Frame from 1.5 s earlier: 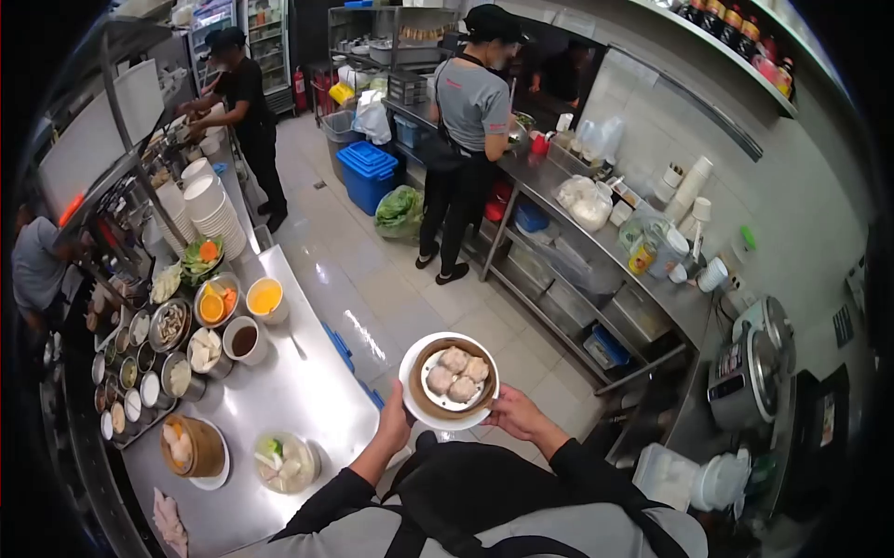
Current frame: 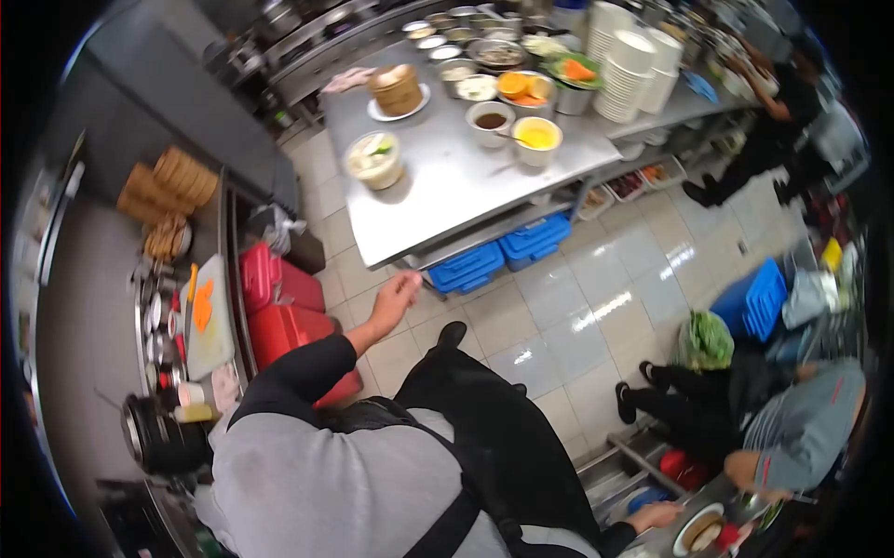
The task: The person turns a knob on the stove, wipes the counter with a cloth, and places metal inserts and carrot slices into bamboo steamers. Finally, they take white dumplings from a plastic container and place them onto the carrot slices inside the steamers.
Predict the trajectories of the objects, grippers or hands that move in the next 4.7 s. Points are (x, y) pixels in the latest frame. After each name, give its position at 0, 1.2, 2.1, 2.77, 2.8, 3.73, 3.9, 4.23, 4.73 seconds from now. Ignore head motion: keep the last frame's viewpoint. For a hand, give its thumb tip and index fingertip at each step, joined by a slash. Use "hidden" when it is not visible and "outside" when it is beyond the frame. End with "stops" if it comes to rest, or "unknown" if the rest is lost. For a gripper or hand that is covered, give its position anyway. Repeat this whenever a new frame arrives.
stacked bamboo steamers of white dumplings on a white plate: (397, 92) (404, 100) (396, 105) (586, 352) (592, 364) (656, 524) (661, 524) (660, 531) (654, 554)
left hand: (409, 278)/(413, 282) (372, 109)/(375, 102) (374, 94)/(384, 86) (586, 347)/(598, 344) (594, 362)/(604, 357) (668, 508)/(665, 510) (676, 503)/(670, 508) (671, 505)/(665, 508) (646, 532)/(648, 530)
right hand: (677, 503)/(662, 500) (416, 121)/(424, 133) (410, 70)/(421, 85) outside outside outside outside outside outside

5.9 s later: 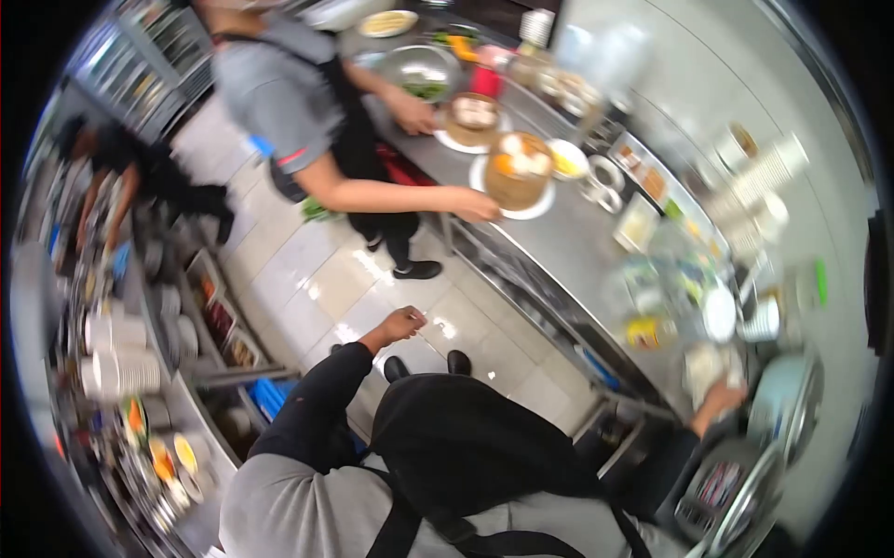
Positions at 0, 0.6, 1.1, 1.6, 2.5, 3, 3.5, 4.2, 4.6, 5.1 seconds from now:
left hand: (424, 321)/(422, 322) (337, 373)/(338, 372) (282, 549)/outside outside outside outside outside outside outside outside
right hand: (730, 370)/(737, 377) (422, 347)/(414, 330) (340, 411)/(333, 401) (264, 548)/(242, 538) (227, 522)/(223, 515) outside unknown

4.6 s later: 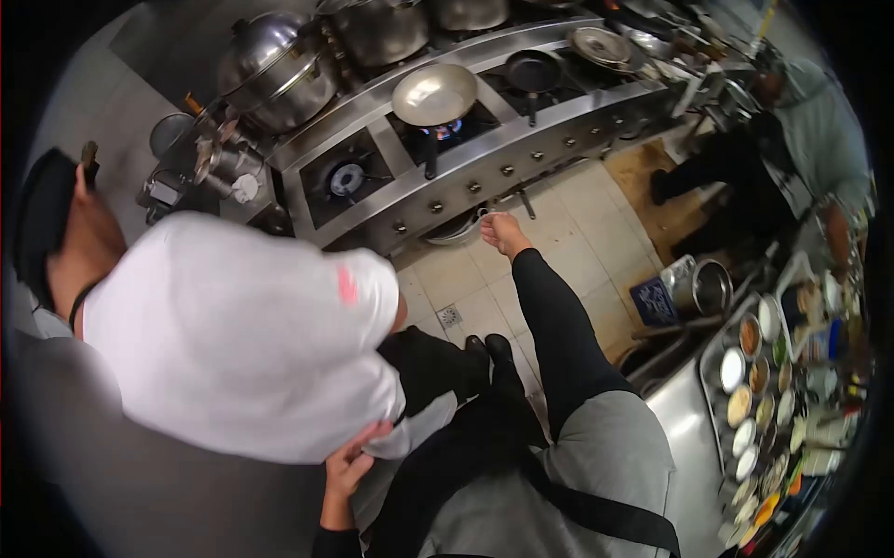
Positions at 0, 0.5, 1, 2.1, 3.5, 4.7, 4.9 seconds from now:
left hand: (371, 459)/(370, 421) (339, 482)/(342, 485) (307, 418)/(308, 417) (328, 409)/(326, 399) outside outside outside
right hand: (485, 214)/(482, 216) (476, 182)/(477, 183) (478, 186)/(477, 189) (475, 184)/(473, 187) (427, 448)/(433, 440) outside outside

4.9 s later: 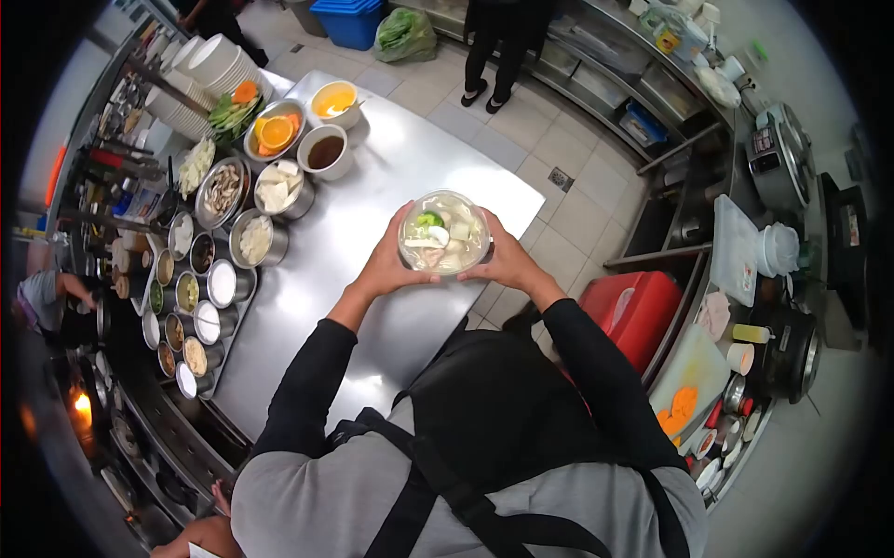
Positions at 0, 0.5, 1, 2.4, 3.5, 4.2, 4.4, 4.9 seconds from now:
clear round tub of soup with vegetables: (443, 234) (630, 159) (669, 87) (633, 10) hidden hidden hidden hidden
pink cloth: (714, 315) (714, 315) (714, 315) (714, 315) (719, 316) (677, 353) (647, 440) (567, 522)
left hand: (439, 281)/(412, 204) (613, 204)/(579, 132) (658, 110)/(640, 67) (631, 16)/outside (709, 161)/(704, 167) (725, 204)/(725, 211) (694, 184)/(689, 187) (676, 221)/(672, 221)
right hand: (462, 278)/(474, 208) (629, 206)/(633, 146) (671, 116)/(675, 89) (639, 20)/(648, 13) (724, 304)/(731, 317) (703, 358)/(695, 366) (672, 441)/(666, 447) (574, 514)/(570, 518)

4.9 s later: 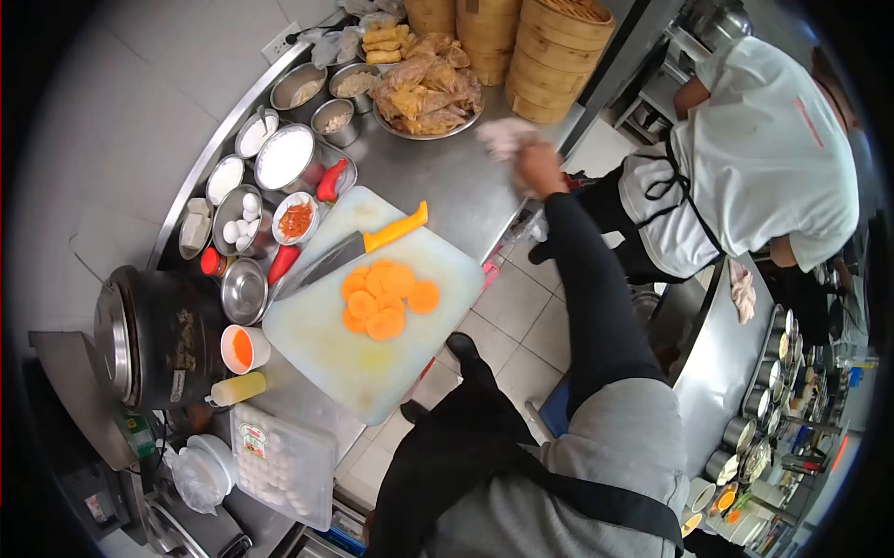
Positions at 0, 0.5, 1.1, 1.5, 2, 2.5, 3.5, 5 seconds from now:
pink cloth: (508, 138) (456, 187) (433, 179) (422, 359) (263, 539) (238, 499) (239, 492) (252, 496)
left hand: (387, 509)/(382, 503) (415, 504)/(408, 499) (438, 514)/(436, 510) (334, 512)/(322, 492) (268, 552)/(257, 544) (243, 516)/(236, 515) (218, 506)/(211, 496) (255, 518)/(242, 514)
right hand: (518, 158)/(520, 152) (448, 175)/(437, 165) (448, 192)/(440, 187) (422, 350)/(397, 347) (325, 507)/(307, 496) (346, 529)/(336, 519) (301, 456)/(298, 438) (367, 502)/(381, 497)

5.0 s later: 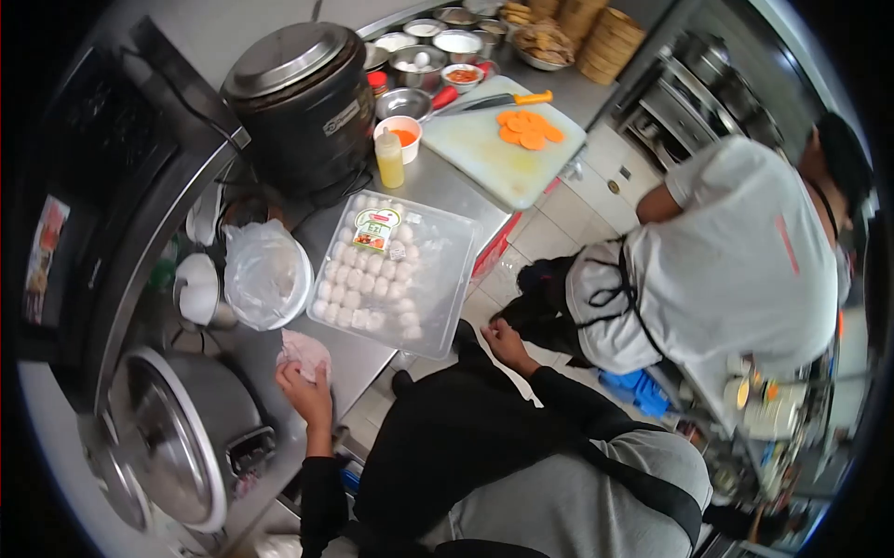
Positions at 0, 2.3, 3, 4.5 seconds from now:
left hand: (319, 367)/(298, 362) (382, 454)/(379, 442) (381, 446)/(378, 433) (245, 205)/(248, 195)
right hand: (485, 327)/(494, 328) (491, 482)/(491, 485) (492, 488)/(493, 490) (478, 501)/(478, 502)

